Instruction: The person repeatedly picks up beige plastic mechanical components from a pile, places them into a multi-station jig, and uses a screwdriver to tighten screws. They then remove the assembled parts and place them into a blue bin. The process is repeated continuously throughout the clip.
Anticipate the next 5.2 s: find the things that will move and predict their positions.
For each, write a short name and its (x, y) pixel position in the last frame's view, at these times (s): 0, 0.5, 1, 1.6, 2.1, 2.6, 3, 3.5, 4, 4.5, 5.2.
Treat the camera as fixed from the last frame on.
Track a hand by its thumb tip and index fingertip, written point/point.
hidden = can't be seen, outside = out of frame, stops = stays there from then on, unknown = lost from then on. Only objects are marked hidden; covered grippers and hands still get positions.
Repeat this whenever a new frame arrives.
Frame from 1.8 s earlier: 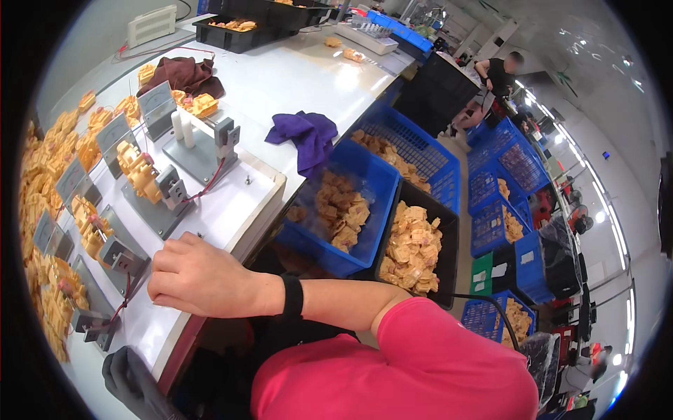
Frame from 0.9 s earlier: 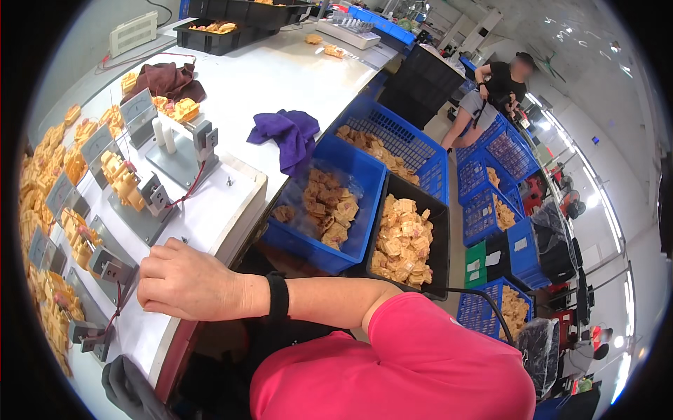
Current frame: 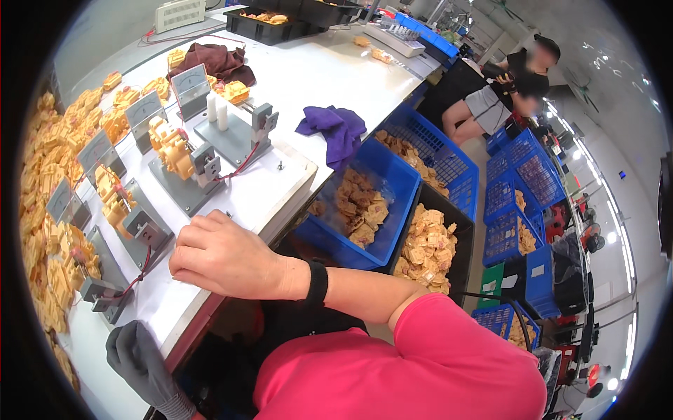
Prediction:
left hand: (139, 333)/(132, 326) (142, 338)/(136, 330) (148, 335)/(141, 331) (146, 337)/(141, 333) (145, 336)/(140, 332) (149, 335)/(139, 330) (160, 320)/(150, 319) (160, 331)/(149, 324) (159, 329)/(149, 325) (157, 331)/(146, 327) (143, 343)/(136, 334)
right hand: (180, 277)/(185, 270) (183, 279)/(187, 272) (187, 277)/(187, 269) (188, 277)/(191, 270) (186, 279)/(188, 270) (193, 267)/(191, 261) (212, 251)/(210, 248) (206, 266)/(201, 260) (201, 264)/(199, 259) (196, 273)/(193, 264) (183, 288)/(186, 273)

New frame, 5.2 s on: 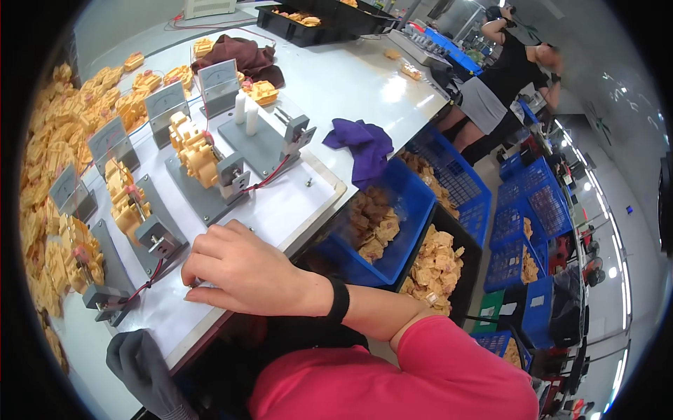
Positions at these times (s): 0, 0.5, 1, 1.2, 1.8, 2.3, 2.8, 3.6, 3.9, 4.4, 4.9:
beige plastic gearbox assembly: (80, 254) (80, 254) (80, 254) (80, 254) (81, 234) (35, 200) (294, 334) (419, 261) hidden hidden hidden
left hand: (143, 343)/(135, 332) (144, 336)/(136, 327) (156, 332)/(136, 321) (155, 330)/(140, 323) (70, 255)/(61, 226) unknown
right hand: (194, 297)/(199, 283) (196, 293)/(201, 277) (203, 292)/(205, 271) (202, 291)/(201, 271) (124, 335)/(101, 293) (122, 351)/(96, 305) (292, 330)/(269, 307) (423, 259)/(415, 261) (377, 258)/(371, 261) (299, 302)/(284, 291) (254, 230)/(252, 220)

